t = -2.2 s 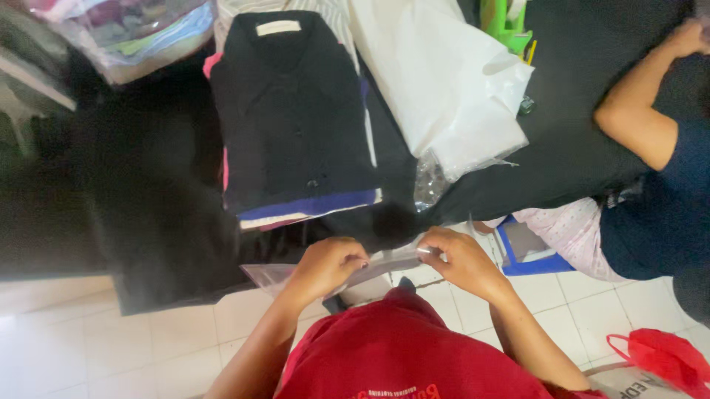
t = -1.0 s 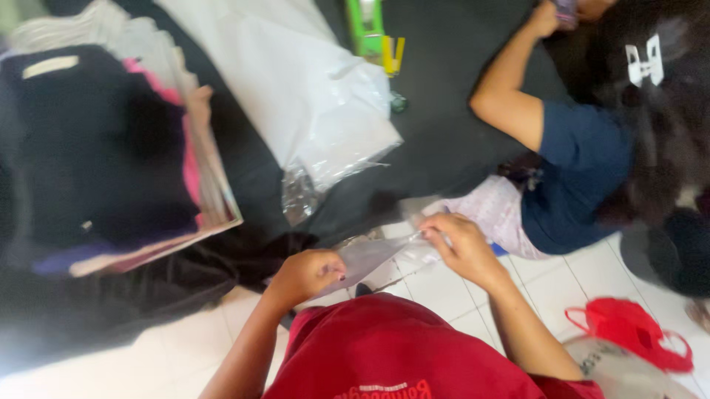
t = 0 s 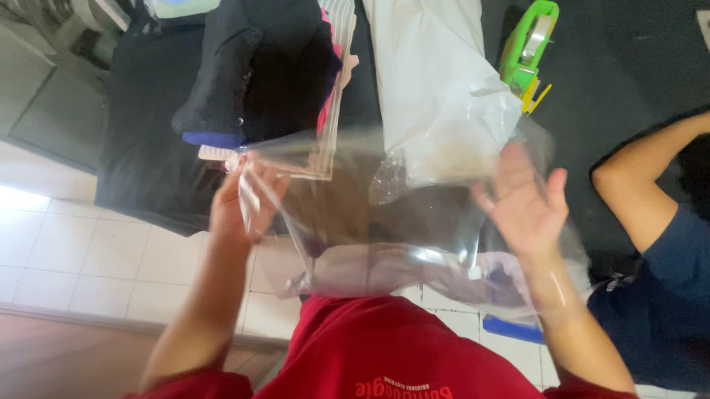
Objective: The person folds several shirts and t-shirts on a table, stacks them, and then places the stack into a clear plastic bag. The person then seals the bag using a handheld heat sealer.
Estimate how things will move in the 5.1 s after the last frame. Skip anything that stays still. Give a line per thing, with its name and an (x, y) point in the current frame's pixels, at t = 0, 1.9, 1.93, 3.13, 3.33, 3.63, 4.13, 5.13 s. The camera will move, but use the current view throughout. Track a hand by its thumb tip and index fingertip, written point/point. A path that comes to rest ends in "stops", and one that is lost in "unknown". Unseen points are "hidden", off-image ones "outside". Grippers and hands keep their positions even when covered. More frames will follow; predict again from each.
clear plastic bag: (405, 216) (521, 21) (529, 2) (440, 177) (434, 184) (435, 182) (434, 176) (437, 183)
right hand: (575, 186)/(514, 172) outside outside (539, 230)/(534, 229) (529, 232)/(525, 233) (529, 234)/(524, 243) (527, 237)/(524, 236) (438, 283)/(448, 251)

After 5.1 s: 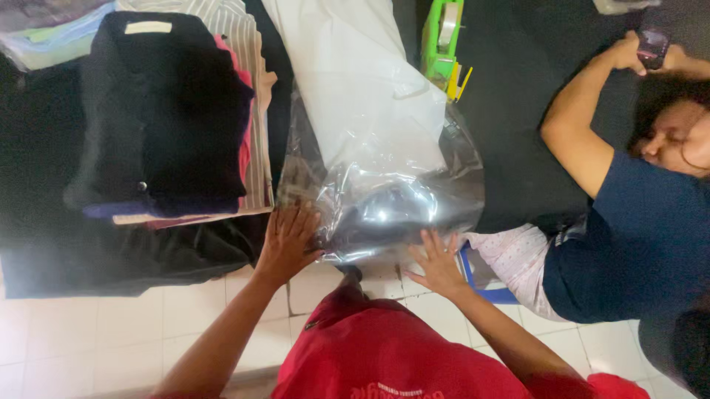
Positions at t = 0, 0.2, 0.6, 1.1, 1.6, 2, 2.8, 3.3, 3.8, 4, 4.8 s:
clear plastic bag: (383, 177) (382, 172) (380, 183) (380, 247) (399, 253) (400, 191) (375, 213) (374, 222) (371, 214) (367, 201) (364, 191)
left hand: (326, 252)/(315, 208) (329, 258)/(318, 210) (289, 260)/(306, 235) (265, 293)/(283, 282) (309, 236)/(310, 234) (261, 150)/(272, 136) (250, 271)/(260, 262) (247, 252)/(259, 240) (289, 237)/(241, 215) (358, 225)/(344, 186) (340, 195)/(314, 158)
right hand: (405, 272)/(408, 240) (398, 252)/(395, 226) (425, 255)/(410, 231) (501, 262)/(492, 256) (497, 231)/(493, 229) (556, 126)/(546, 124) (520, 249)/(508, 238) (512, 216)/(503, 216) (488, 197)/(481, 201) (478, 176)/(471, 179) (393, 191)/(407, 155)

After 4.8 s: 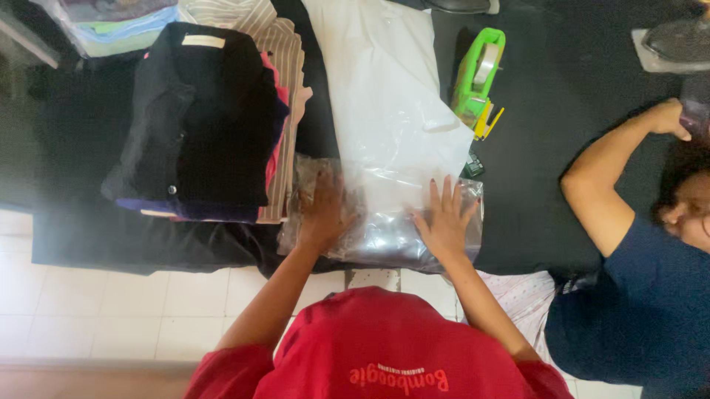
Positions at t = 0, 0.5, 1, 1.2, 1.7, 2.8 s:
stack of folded shirts: (205, 122) (205, 122) (205, 122) (221, 135) (217, 165) (111, 146)
left hand: (358, 214)/(339, 175) (272, 274)/(208, 254) (102, 173)/(154, 169) (145, 136)/(193, 151) (160, 170)/(178, 173) (270, 259)/(287, 225)
right hand: (411, 218)/(430, 185) (394, 196)/(407, 160) (333, 122)/(324, 127) (322, 126)/(310, 139) (308, 155)/(297, 168) (360, 205)/(369, 169)

